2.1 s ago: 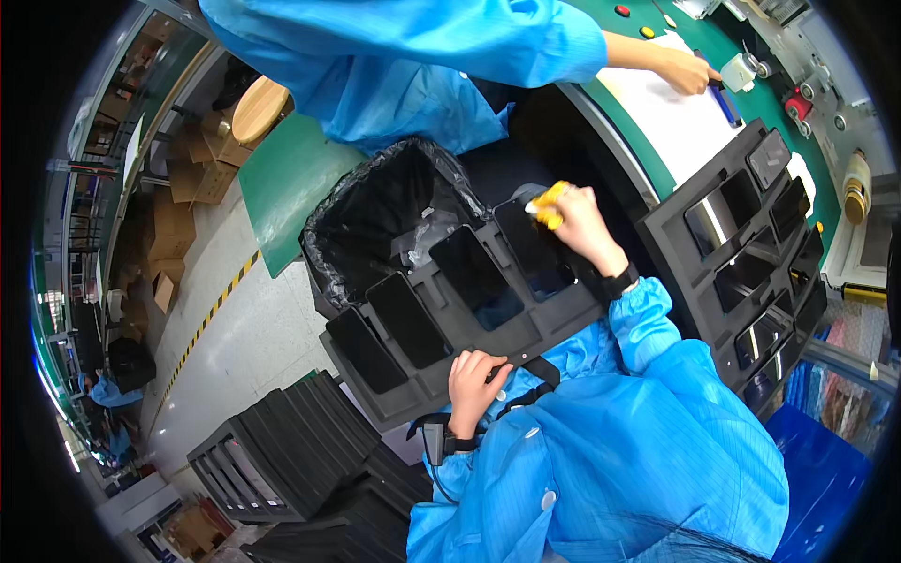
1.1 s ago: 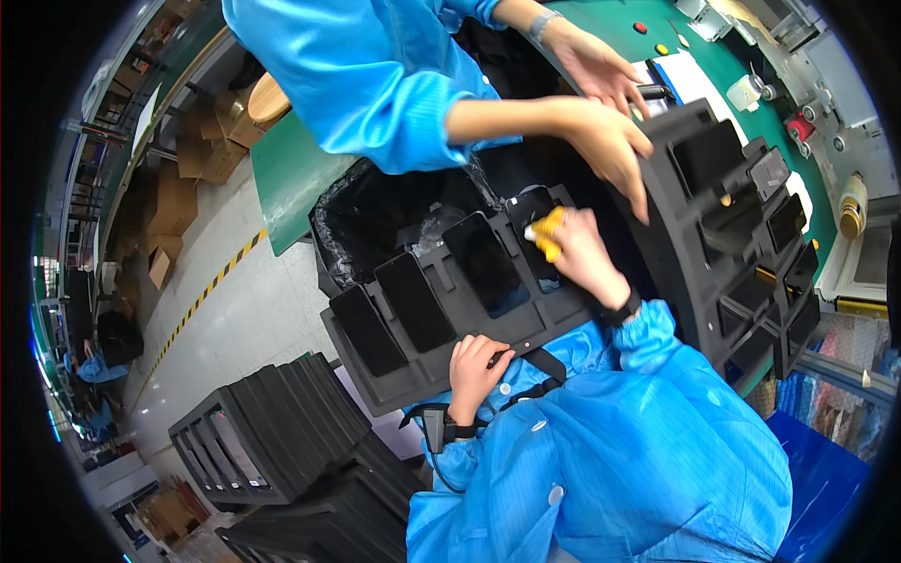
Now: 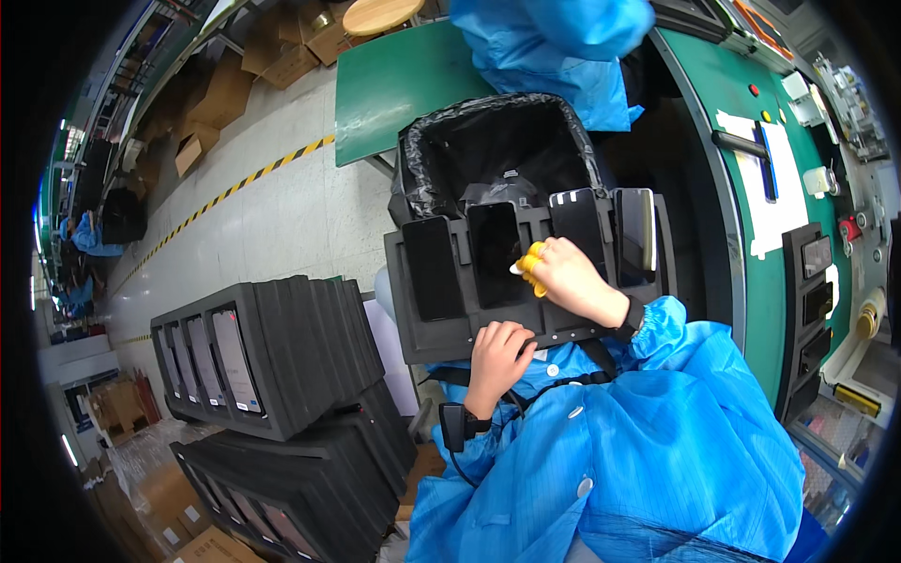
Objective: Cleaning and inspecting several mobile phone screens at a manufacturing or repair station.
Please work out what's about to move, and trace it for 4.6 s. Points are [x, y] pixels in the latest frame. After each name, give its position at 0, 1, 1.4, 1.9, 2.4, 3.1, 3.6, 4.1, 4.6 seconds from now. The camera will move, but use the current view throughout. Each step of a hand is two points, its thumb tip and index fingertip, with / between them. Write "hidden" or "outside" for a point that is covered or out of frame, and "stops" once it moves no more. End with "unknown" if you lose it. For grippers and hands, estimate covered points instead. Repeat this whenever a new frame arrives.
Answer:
white wiping cloth: [517, 267] [493, 210] [483, 165] [436, 207] [428, 260] [404, 243] [414, 253] [428, 320] [463, 315]
right hand: [539, 281]/[529, 268] [517, 217]/[508, 206] [497, 185]/[492, 176] [457, 226]/[453, 219] [446, 249]/[439, 241] [428, 245]/[427, 242] [433, 258]/[430, 254] [442, 309]/[441, 305] [482, 310]/[474, 303]

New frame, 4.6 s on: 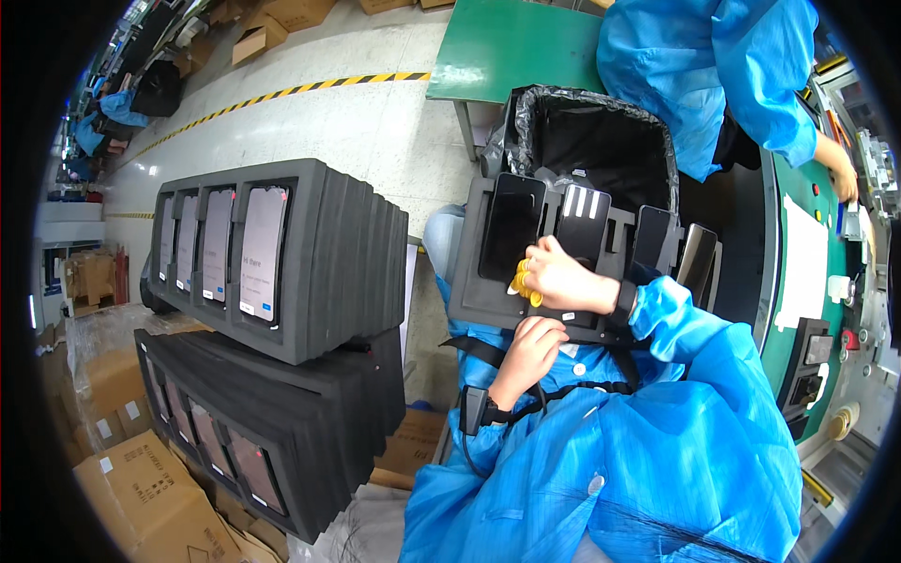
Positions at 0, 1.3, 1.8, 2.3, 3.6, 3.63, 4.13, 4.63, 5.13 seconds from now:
black foam tray of dark-screen phones: [588, 267] [619, 288] [728, 402] [747, 413] hidden hidden hidden hidden hidden
white wiping cloth: [514, 287] [713, 340] [696, 494] [687, 502] hidden hidden hidden hidden hidden
stack of black foam phone trays: [248, 253] [248, 253] [248, 253] [248, 253] [229, 259] [231, 246] [243, 238] [247, 247] [273, 251]
smartphone with lit screen: [186, 241] [186, 241] [186, 241] [186, 241] [186, 241] [186, 241] [187, 245] [188, 250] [205, 251]
smartphone with lit screen: [217, 245] [217, 245] [217, 245] [217, 245] [217, 245] [217, 245] [218, 247] [219, 256] [249, 258]
smartphone with lit screen: [262, 252] [262, 252] [262, 252] [262, 252] [262, 252] [262, 252] [270, 249] [276, 263] [322, 265]
left hand: [559, 344]/[562, 341] [453, 286]/[446, 242] [693, 285]/[718, 266] [767, 317]/[778, 303] [377, 323]/[329, 339] [375, 317]/[327, 332] [380, 322]/[335, 319] [415, 335]/[353, 327] [450, 353]/[400, 344]
right hand: [534, 289]/[529, 280] [714, 338]/[711, 326] [698, 495]/[704, 488] [689, 507]/[692, 501] [394, 146]/[391, 157] [385, 134]/[383, 148] [357, 150]/[361, 168] [378, 162]/[392, 184] [440, 159]/[438, 179]

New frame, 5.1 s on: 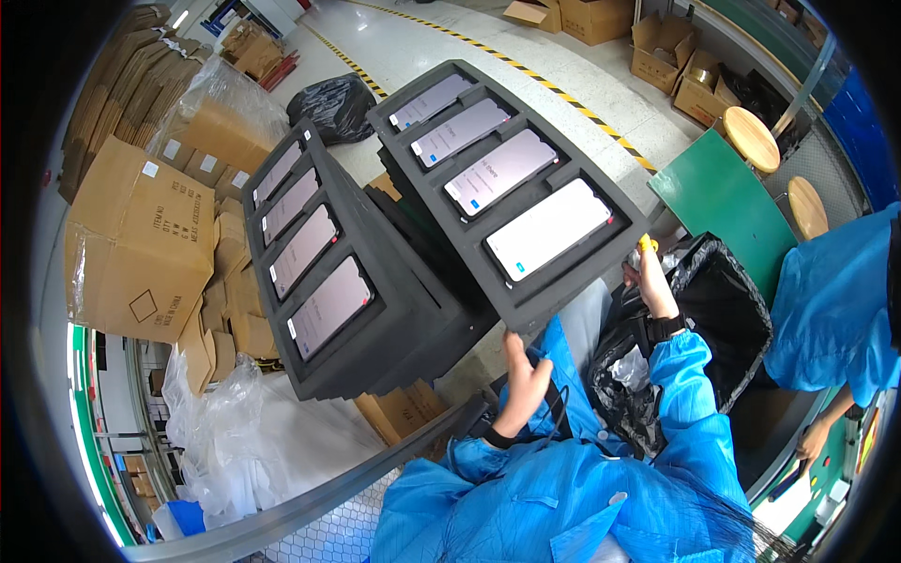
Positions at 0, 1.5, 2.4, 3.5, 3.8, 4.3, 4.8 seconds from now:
stack of black foam phone trays: [500, 183] [492, 204] [611, 315] [684, 379] [672, 390] [698, 407] [698, 407]
smartphone with dim screen: [429, 101] [425, 120] [541, 173] [668, 314] [648, 326] [691, 318] [691, 318]
smartphone with lit screen: [460, 131] [464, 168] [581, 273] [681, 359] [665, 369] [692, 385] [688, 373]
smartphone with lit screen: [501, 172] [517, 222] [625, 370] [696, 398] [684, 406] [711, 426] [709, 421]
smartphone with lit screen: [549, 229] [581, 237] [707, 436] [733, 454] [722, 462] [729, 458] [729, 458]
left hand: [544, 361]/[517, 325] [407, 139]/[413, 154] [433, 162]/[442, 174] [663, 357]/[669, 372] [678, 382]/[682, 400] [689, 359]/[685, 320] [684, 386]/[691, 334]
right hand: [643, 237]/[628, 248] [635, 330]/[610, 337] [702, 508]/[682, 501] [703, 478]/[705, 467] [695, 487]/[700, 475] [718, 462]/[736, 462] [692, 397]/[728, 406]

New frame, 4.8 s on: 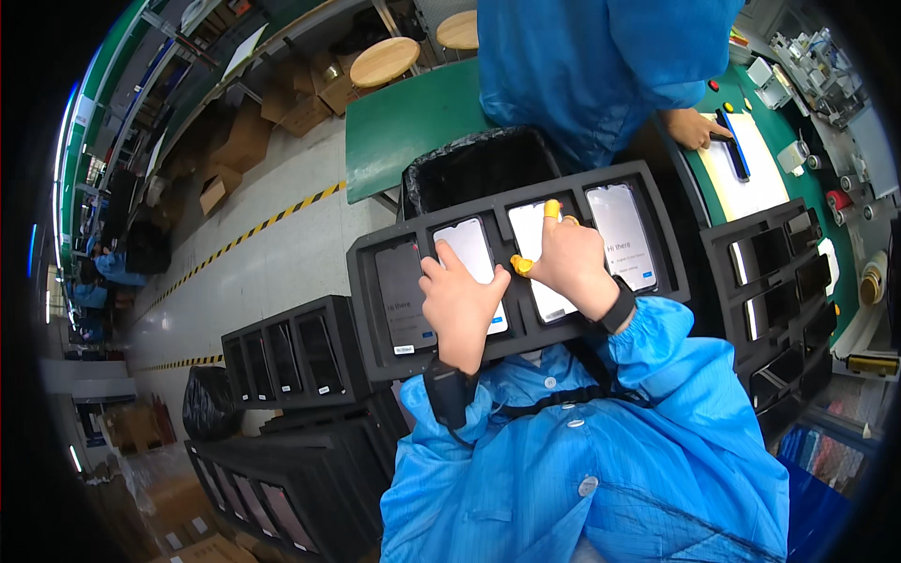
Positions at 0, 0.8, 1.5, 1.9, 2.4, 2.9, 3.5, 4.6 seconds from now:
white wiping cloth: hidden hidden hidden hidden [593, 173] [559, 177] [512, 185] hidden
smartphone with dim screen: [404, 297] [394, 290] [390, 268] stops
smartphone with lit screen: [469, 274] [467, 245] stops
smartphone with lit screen: [543, 260] [543, 230] stops
smartphone with lit screen: [621, 236] [623, 235] [617, 205] stops
clear protective screen films: hidden hidden hidden hidden hidden [581, 249] [469, 288] [442, 307]
left hand: [497, 274]/[442, 251] [418, 295]/[362, 275] [615, 278]/[619, 249] [615, 285]/[622, 258] [583, 306]/[585, 274] [568, 296]/[560, 264] [524, 323]/[524, 295] [448, 329]/[435, 330]
right hand: [518, 265]/[556, 220] [601, 232]/[643, 199] [630, 167]/[635, 161] [628, 189]/[630, 182] [576, 193]/[571, 176] [566, 185]/[565, 175] [496, 211]/[494, 199] [502, 324]/[495, 302]

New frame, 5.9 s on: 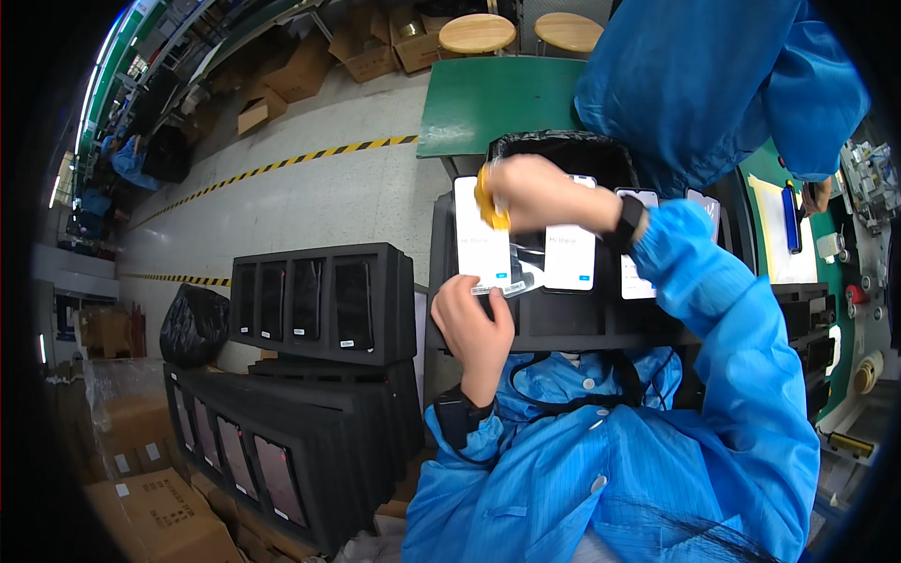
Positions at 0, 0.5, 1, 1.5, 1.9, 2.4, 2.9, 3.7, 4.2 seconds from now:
white wiping cloth: hidden [635, 341] [675, 311] [672, 305] [676, 319] [676, 306] [665, 294] [654, 289] [656, 279]
clear protective screen films: [518, 279] [459, 299] [581, 138] hidden hidden hidden hidden hidden hidden
left hand: [494, 292]/[475, 279] [444, 292]/[434, 291] [559, 140]/[561, 129] [666, 307]/[658, 294] [678, 300]/[672, 296] [672, 325]/[674, 299] [655, 298]/[654, 289] [624, 262]/[630, 263] [648, 292]/[635, 236]
right hand: [495, 221]/[492, 204] [587, 377]/[591, 320] [696, 312]/[661, 278] [662, 320]/[674, 264] [690, 314]/[678, 303] [681, 305]/[675, 294] [669, 317]/[678, 284] [688, 298]/[679, 279] [672, 304]/[672, 278]

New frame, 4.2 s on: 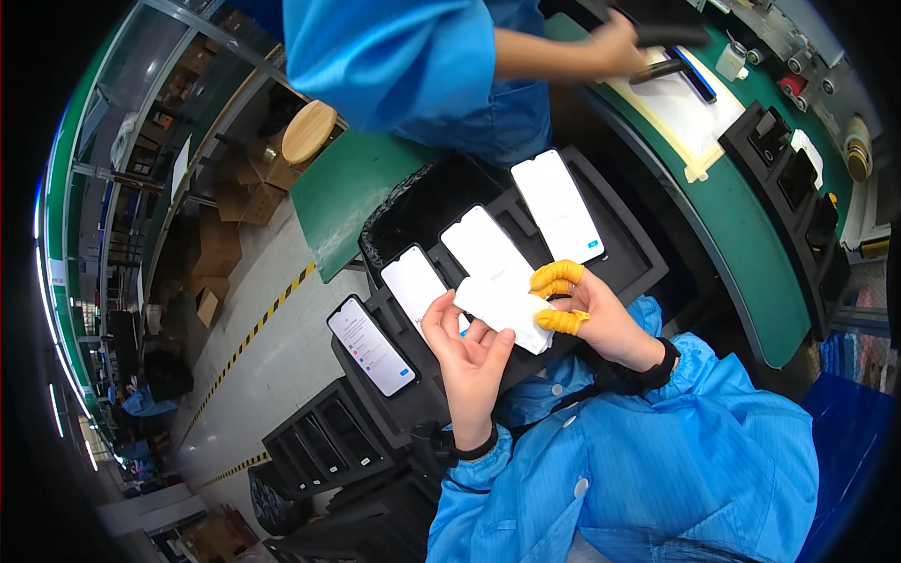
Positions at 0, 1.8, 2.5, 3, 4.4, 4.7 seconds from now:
white wiping cloth: [507, 308] [503, 303] [522, 332] [528, 327] [765, 54] [737, 45]
left hand: [502, 329]/[455, 290] [487, 319]/[465, 294] [510, 349]/[504, 352] [516, 348]/[484, 318] [476, 356]/[471, 343] [471, 361]/[462, 352]
right hand: [539, 318]/[533, 285] [534, 329]/[529, 294] [534, 327]/[524, 291] [543, 322]/[529, 283] [766, 56]/[766, 48] [740, 46]/[739, 40]

